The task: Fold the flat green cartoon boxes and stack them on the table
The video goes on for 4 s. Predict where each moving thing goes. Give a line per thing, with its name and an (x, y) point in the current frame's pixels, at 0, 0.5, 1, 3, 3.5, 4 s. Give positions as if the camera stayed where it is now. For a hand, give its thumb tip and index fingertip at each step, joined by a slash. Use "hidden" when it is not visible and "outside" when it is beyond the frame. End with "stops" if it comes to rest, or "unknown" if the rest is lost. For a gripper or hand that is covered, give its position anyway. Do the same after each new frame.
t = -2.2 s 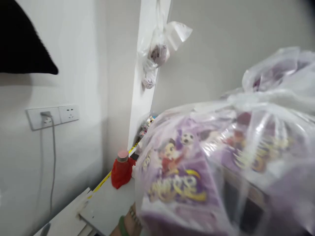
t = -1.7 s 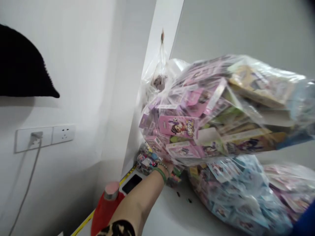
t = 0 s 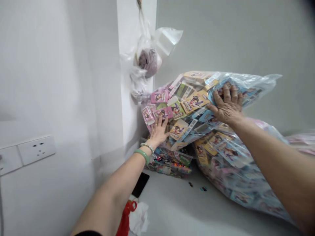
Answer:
clear bag of small colorful toys: (167, 161) (167, 161) (167, 161) (175, 159) stops
left hand: (170, 132)/(167, 118) (181, 123)/(174, 103) (178, 127)/(176, 110) (165, 146)/(167, 146) (163, 142)/(164, 140) (163, 136)/(160, 132)
right hand: (207, 104)/(212, 92) (216, 107)/(219, 93) (223, 114)/(224, 101) (194, 163)/(191, 165) (192, 165)/(191, 166) (187, 169)/(190, 169)

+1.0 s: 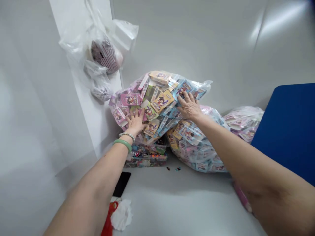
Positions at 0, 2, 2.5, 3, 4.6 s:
left hand: (147, 124)/(143, 109) (141, 143)/(144, 143) (139, 140)/(140, 138) (136, 135)/(134, 132) (160, 100)/(153, 88)
right hand: (178, 107)/(178, 97) (168, 153)/(166, 155) (167, 155)/(166, 156) (162, 159)/(164, 159) (194, 172)/(185, 162)

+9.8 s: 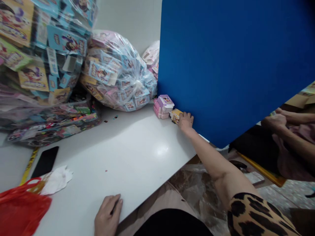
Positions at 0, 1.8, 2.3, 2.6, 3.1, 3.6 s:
stack of flat purple cartoon boxes: (166, 101) (166, 101) (166, 101) (166, 101) (166, 101) (143, 153)
stack of flat pink cartoon boxes: (163, 108) (159, 108) (155, 115) (159, 139) (158, 139) (157, 146)
left hand: (122, 200)/(122, 198) (120, 202)/(122, 200) (120, 203)/(122, 201) (120, 202)/(122, 199) (136, 167)/(132, 162) (139, 162)/(136, 156)
right hand: (181, 119)/(181, 116) (157, 110)/(164, 104) (158, 120)/(158, 113) (163, 144)/(162, 139) (162, 139)/(160, 134) (160, 146)/(160, 142)

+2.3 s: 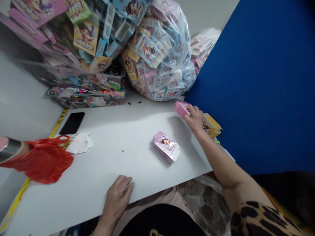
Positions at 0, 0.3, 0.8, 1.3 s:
stack of flat pink cartoon boxes: (183, 109) (180, 136) (179, 136) (177, 142)
left hand: (132, 183)/(133, 181) (133, 182)/(134, 180) (153, 156)/(147, 148) (159, 152)/(153, 145)
right hand: (185, 117)/(187, 109) (185, 142)/(184, 138) (184, 137)/(182, 131) (182, 143)/(180, 140)

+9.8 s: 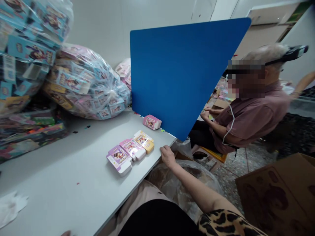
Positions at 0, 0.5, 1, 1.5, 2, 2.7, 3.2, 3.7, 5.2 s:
stack of flat purple cartoon boxes: (120, 159) (120, 159) (120, 159) (120, 159) (120, 159) (122, 160) (118, 179) (112, 190) (112, 165)

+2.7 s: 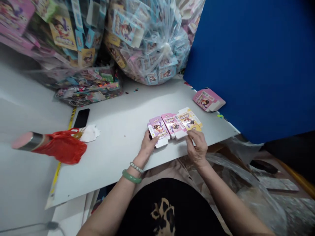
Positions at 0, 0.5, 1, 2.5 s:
stack of flat purple cartoon boxes: (158, 130) (153, 148) (146, 153) (149, 132)
left hand: (160, 136)/(154, 130) (143, 147)/(140, 144) (143, 158)/(139, 154) (147, 133)/(143, 128)
right hand: (188, 137)/(187, 134) (163, 165)/(160, 161) (147, 146)/(147, 140) (199, 141)/(195, 137)

